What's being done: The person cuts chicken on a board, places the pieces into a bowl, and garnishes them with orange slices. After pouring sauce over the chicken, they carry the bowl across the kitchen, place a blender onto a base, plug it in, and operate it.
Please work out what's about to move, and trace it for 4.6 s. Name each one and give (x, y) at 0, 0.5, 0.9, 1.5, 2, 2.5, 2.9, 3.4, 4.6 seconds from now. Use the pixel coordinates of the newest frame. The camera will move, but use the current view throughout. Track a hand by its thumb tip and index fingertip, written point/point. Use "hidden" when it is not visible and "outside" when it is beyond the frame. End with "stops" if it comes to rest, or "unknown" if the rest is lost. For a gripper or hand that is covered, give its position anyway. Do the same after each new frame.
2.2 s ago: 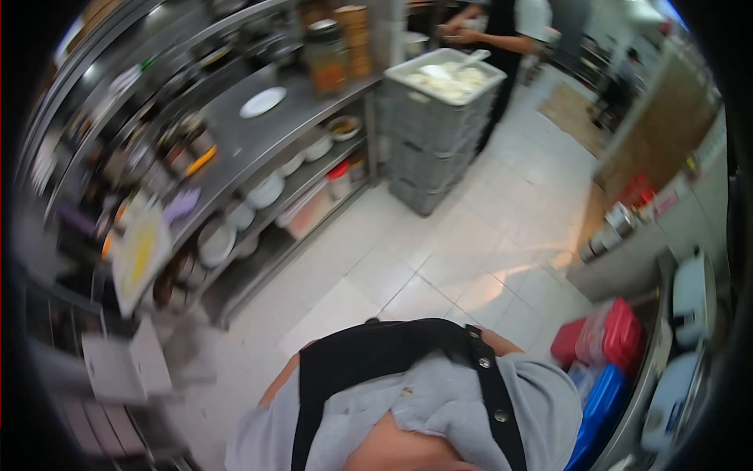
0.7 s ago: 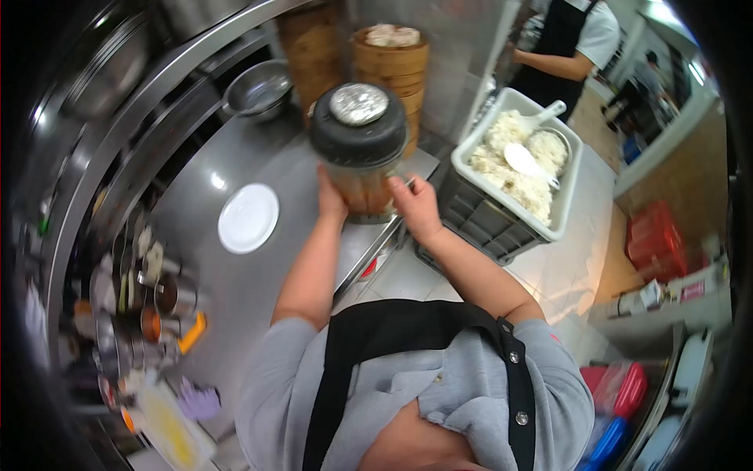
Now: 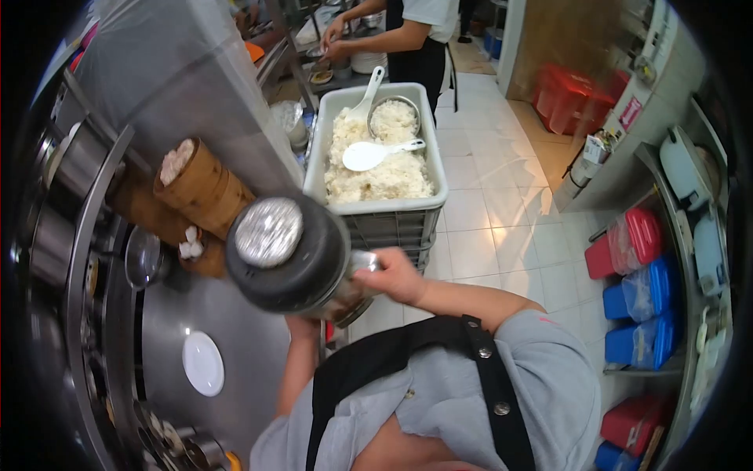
blender jar with black lid: (300, 259) (563, 132) (573, 91) (554, 52) (530, 22) (512, 5) outside outside outside
left hand: (289, 287)/(295, 272) (502, 146)/(506, 141) (540, 91)/(545, 96) (532, 55)/(536, 60) (516, 10)/(500, 1) (511, 8)/outside outside outside outside
right hand: (352, 273)/(349, 276) (599, 132)/(592, 146) (603, 93)/(601, 103) (575, 58)/(578, 68) (544, 31)/(548, 39) (522, 22)/(523, 26) (509, 13)/(511, 16) (481, 3)/(484, 6) outside

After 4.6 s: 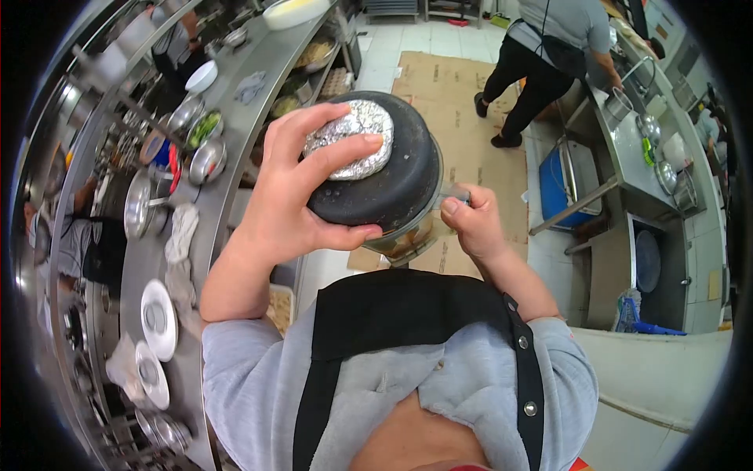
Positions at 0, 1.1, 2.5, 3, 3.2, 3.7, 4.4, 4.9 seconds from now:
blender jar with black lid: (379, 174) outside outside outside outside outside outside outside
left hand: (368, 222)/(374, 141) outside outside outside outside outside outside outside
right hand: (441, 204)/(447, 215) (423, 1)/(423, 5) outside outside outside outside outside outside

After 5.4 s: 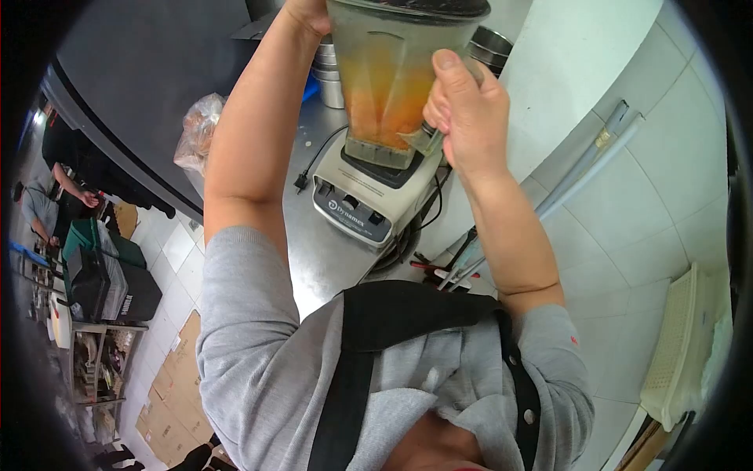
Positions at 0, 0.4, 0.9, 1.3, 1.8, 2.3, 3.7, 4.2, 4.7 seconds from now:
blender jar with black lid: (394, 71) (385, 74) (402, 89) (398, 77) stops
black power cord with plug: (301, 181) (301, 181) (301, 181) (298, 117) (488, 46) hidden outside (633, 7) (656, 27)
left hand: outside outside (328, 101)/(326, 97) (300, 120)/(296, 118) outside unknown
right hand: (442, 55)/(438, 80) (398, 73)/(387, 75) (443, 105)/(421, 103) (498, 85)/(479, 78) (496, 44)/(487, 35) unknown

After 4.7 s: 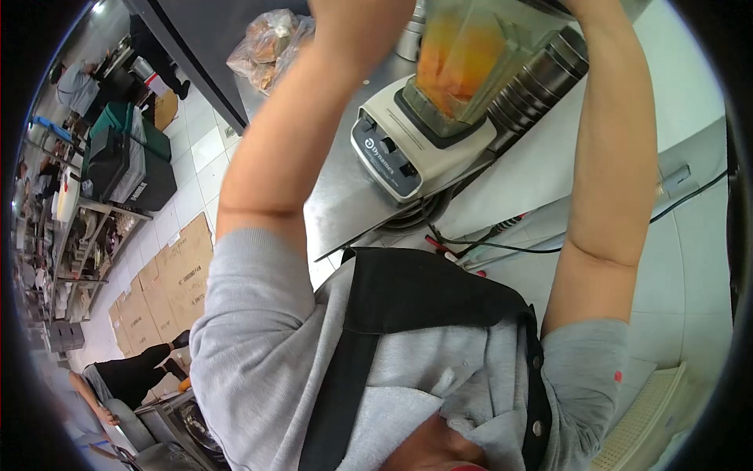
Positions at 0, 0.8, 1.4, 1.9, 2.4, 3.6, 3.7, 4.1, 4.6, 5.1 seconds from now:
blender jar with black lid: (476, 53) (476, 53) (480, 30) (504, 16) (477, 29) (483, 32) stops
left hand: outside (418, 125)/(394, 113) (525, 56)/(519, 81) outside/(509, 47) outside outside/(404, 6) stops

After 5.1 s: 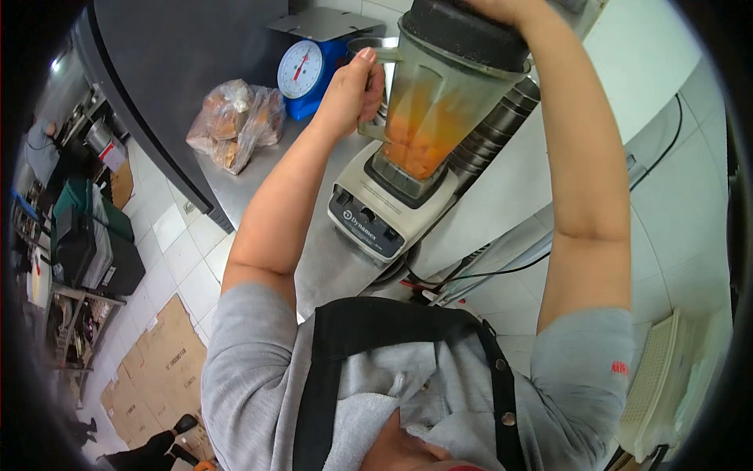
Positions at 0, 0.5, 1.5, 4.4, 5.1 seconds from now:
left hand: (369, 50)/(373, 88) (366, 49)/(370, 86) outside (513, 288)/(520, 258) unknown
right hand: outside (408, 8)/outside (515, 39)/(521, 14) outside/(456, 3) unknown

